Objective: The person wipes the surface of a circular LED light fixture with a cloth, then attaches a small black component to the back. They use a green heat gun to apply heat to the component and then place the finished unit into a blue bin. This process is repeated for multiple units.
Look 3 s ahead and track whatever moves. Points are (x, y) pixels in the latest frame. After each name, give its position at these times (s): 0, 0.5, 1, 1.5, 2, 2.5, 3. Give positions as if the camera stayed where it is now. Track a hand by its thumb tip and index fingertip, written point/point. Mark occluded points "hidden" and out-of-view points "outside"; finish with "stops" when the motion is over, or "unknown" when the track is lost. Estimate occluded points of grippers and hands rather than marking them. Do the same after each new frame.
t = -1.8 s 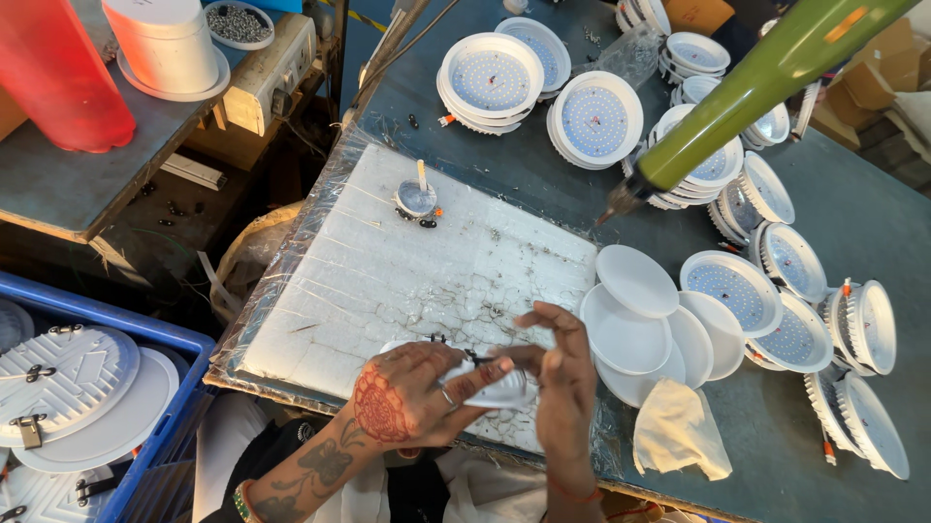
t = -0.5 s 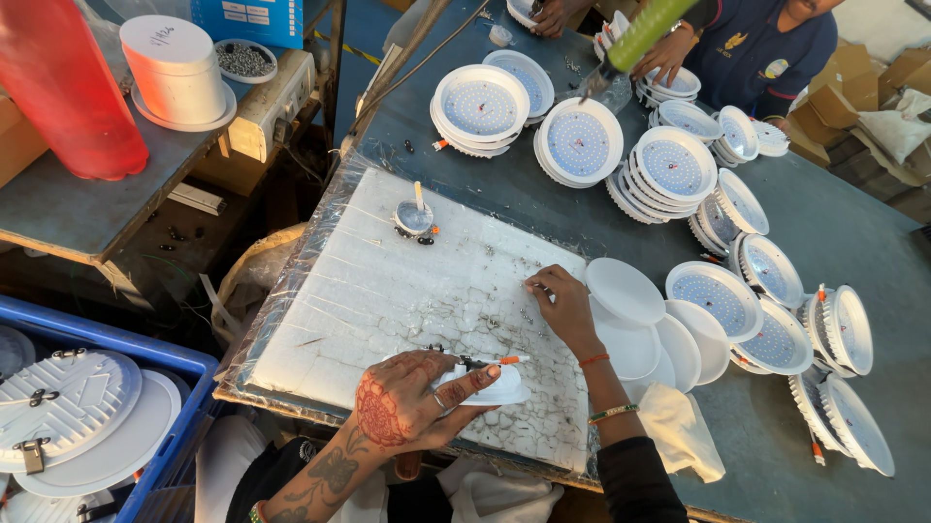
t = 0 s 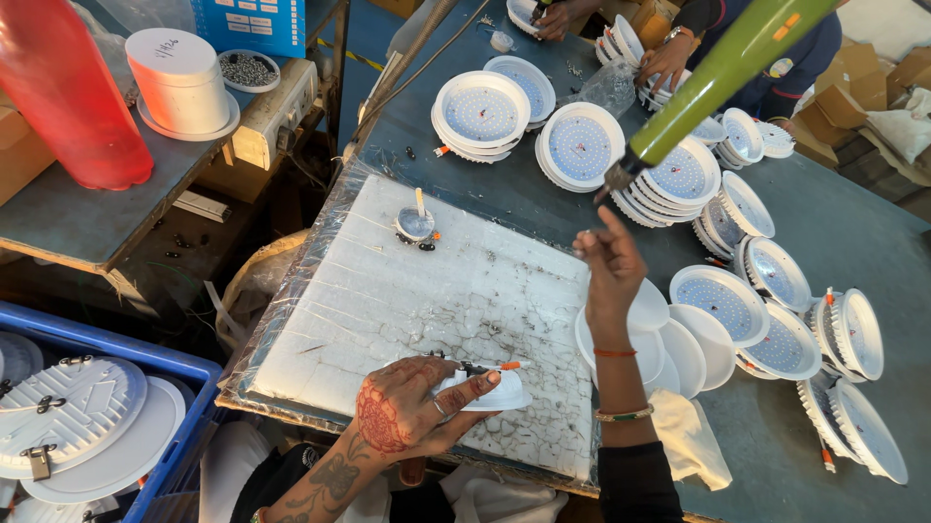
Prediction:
green electric screwdriver: (720, 76) (673, 87) (692, 82) (677, 61) (712, 85) (748, 301) (743, 316)
small metal screw: (580, 250) (552, 236) (555, 228) (559, 193) (557, 242) (507, 387) hidden
left hand: (487, 420)/(494, 374) (487, 422)/(496, 378) (490, 423)/(500, 378) (495, 418)/(501, 375) (499, 410)/(500, 361) (498, 412)/(497, 367) (507, 409)/(506, 364)
right hand: (585, 239)/(597, 213) (556, 243)/(556, 225) (556, 233)/(557, 213) (634, 154)/(633, 120) (798, 96)/(677, 108) (860, 342)/(667, 320) (858, 368)/(640, 345)

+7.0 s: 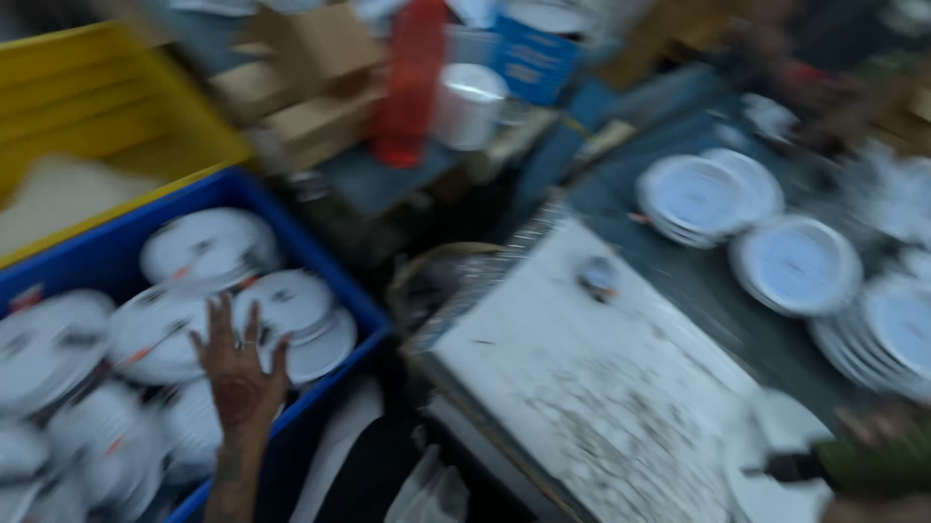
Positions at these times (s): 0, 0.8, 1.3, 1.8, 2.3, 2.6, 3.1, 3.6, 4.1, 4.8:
round white LED light fixture: (691, 193) (691, 193) (689, 196) (694, 255) (653, 327) (580, 384) (589, 392) stops
stack of white LED fixtures: (687, 219) (687, 219) (680, 210) (677, 275) (692, 263) stops
cream wiping cloth: outside outside outside outside outside outside outside (666, 343) (640, 438) (603, 331)
left hand: (295, 336)/(262, 298) (515, 324)/(512, 304) (515, 323)/(514, 315) (516, 315)/(513, 308) (514, 312)/(513, 304) (504, 314)/(505, 301) (552, 353)/(543, 334) (541, 362)/(540, 332) stops

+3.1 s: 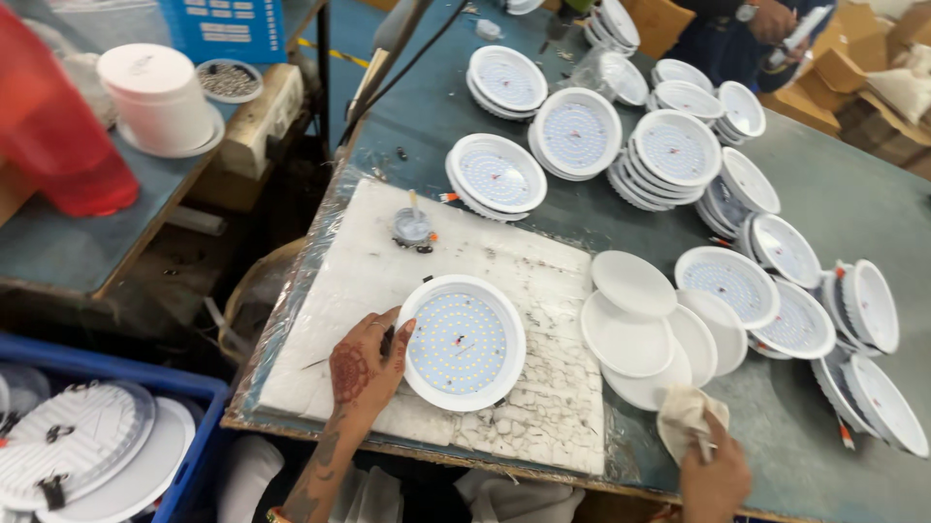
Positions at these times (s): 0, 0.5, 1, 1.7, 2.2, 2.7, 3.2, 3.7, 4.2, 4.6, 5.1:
cream wiping cloth: (689, 418) (472, 286) (504, 373) (426, 295) (440, 391) (447, 322) (489, 347) (485, 322) (567, 334) (785, 397) (739, 422)
left hand: (416, 322)/(403, 307) (414, 335)/(401, 305) (417, 334)/(405, 307) (418, 332)/(404, 306) (419, 326)/(395, 292) (416, 329)/(405, 301) (416, 328)/(408, 303) (418, 330)/(407, 304) (417, 329)/(406, 305) (416, 335)/(390, 312) (389, 331)/(379, 298)
right hand: (688, 434)/(707, 407) (488, 304)/(472, 285) (534, 378)/(518, 366) (445, 301)/(429, 294) (489, 420)/(464, 424) (478, 329)/(453, 310) (518, 364)/(489, 361) (498, 352)/(473, 337) (604, 364)/(578, 336) (773, 437)/(775, 407) (652, 337)/(660, 304)

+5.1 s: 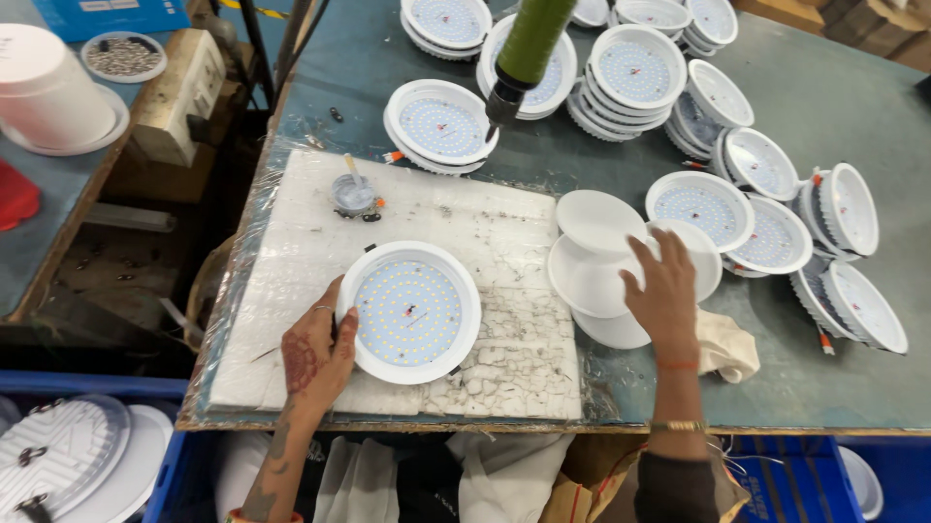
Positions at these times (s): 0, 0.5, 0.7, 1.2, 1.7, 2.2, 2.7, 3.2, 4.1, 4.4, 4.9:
round white LED light fixture: (409, 311) (414, 318) (418, 320) (431, 330) (420, 338) (420, 338) (420, 338) (420, 338) (427, 335) stops
white round diffuser cover: (601, 222) (602, 214) (591, 219) (512, 285) (459, 325) (367, 317) (434, 355) (442, 349) (426, 332) stops
left hand: (355, 309)/(341, 276) (370, 310)/(358, 289) (369, 308)/(363, 298) (389, 293)/(388, 279) (407, 348)/(409, 291) (311, 356)/(333, 306) (407, 389)/(386, 323) (422, 385)/(378, 307) (406, 397)/(391, 299) (407, 397)/(392, 303) (423, 392)/(390, 300)
right hand: (629, 275)/(634, 240) (635, 230)/(622, 212) (647, 241)/(633, 226) (570, 290)/(566, 278) (505, 313)/(502, 299) (517, 348)/(514, 334) (488, 364)/(486, 301) (508, 368)/(501, 293) (481, 377)/(489, 296) (480, 381)/(478, 324) (476, 370)/(474, 334)

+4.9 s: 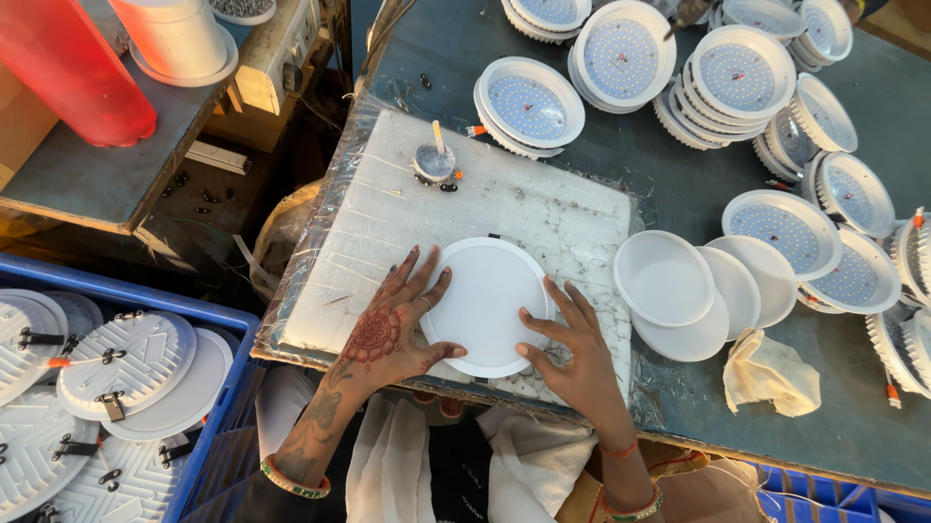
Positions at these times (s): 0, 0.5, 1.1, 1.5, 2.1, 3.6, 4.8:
round white LED light fixture: (487, 307) (492, 302) (498, 317) (509, 326) (522, 353) (502, 364) (508, 356)
white round diffuser cover: (487, 304) (491, 298) (496, 325) (506, 341) hidden (512, 383) (521, 360)
small metal screw: hidden hidden hidden hidden hidden (573, 259) (540, 109)
left hand: (465, 363)/(446, 270) (460, 314)/(436, 255) (496, 347)/(475, 265) (507, 349)/(501, 277) (510, 375)/(522, 304) (488, 385)/(521, 361) (505, 369)/(527, 333)
right hand: (518, 352)/(521, 317) (519, 320)/(546, 277) (519, 338)/(548, 301) (518, 348)/(542, 312) (535, 373)/(536, 329) (569, 261)/(565, 251) (541, 115)/(555, 75)

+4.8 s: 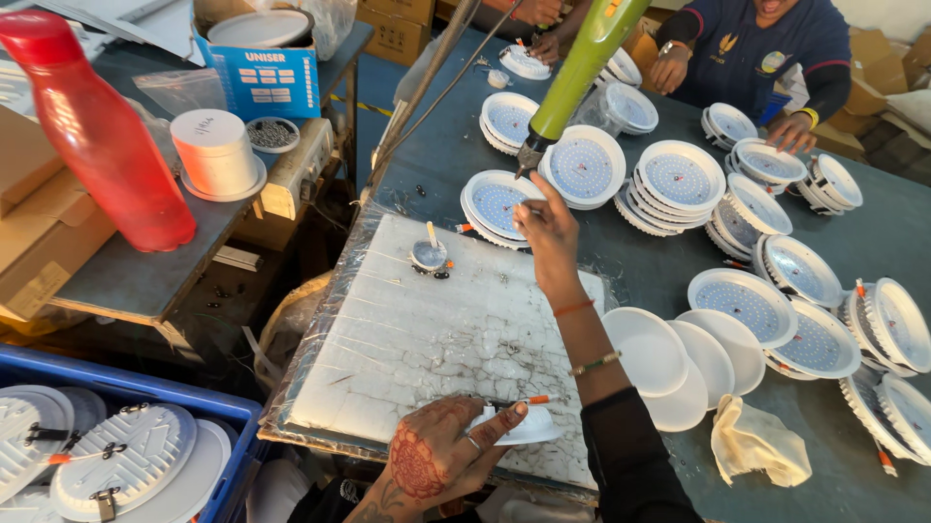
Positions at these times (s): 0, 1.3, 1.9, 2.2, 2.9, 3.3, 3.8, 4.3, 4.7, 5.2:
green electric screwdriver: (586, 61) (686, 137) (732, 134) (738, 134) (725, 131) (723, 128) (706, 104) (644, 53) (744, 186) (744, 337)
small metal screw: (519, 208) (577, 289) (623, 293) (626, 293) (615, 289) (615, 286) (607, 259) (549, 193) (550, 334) (519, 420)
left hand: (502, 446)/(521, 406) (488, 451)/(511, 412) (486, 454)/(507, 412) (487, 452)/(508, 409) (487, 453)/(507, 412) (485, 451)/(507, 411) (491, 451)/(508, 412) (510, 442)/(515, 396) (513, 434)/(516, 385) (510, 439)/(525, 390)
right hand: (520, 213)/(529, 181) (581, 306)/(577, 276) (630, 300)/(629, 276) (631, 303)/(632, 277) (622, 301)/(621, 277) (621, 298)/(627, 274) (618, 264)/(614, 244) (683, 37)/(630, 32) (819, 203)/(692, 195) (888, 353)/(701, 313)

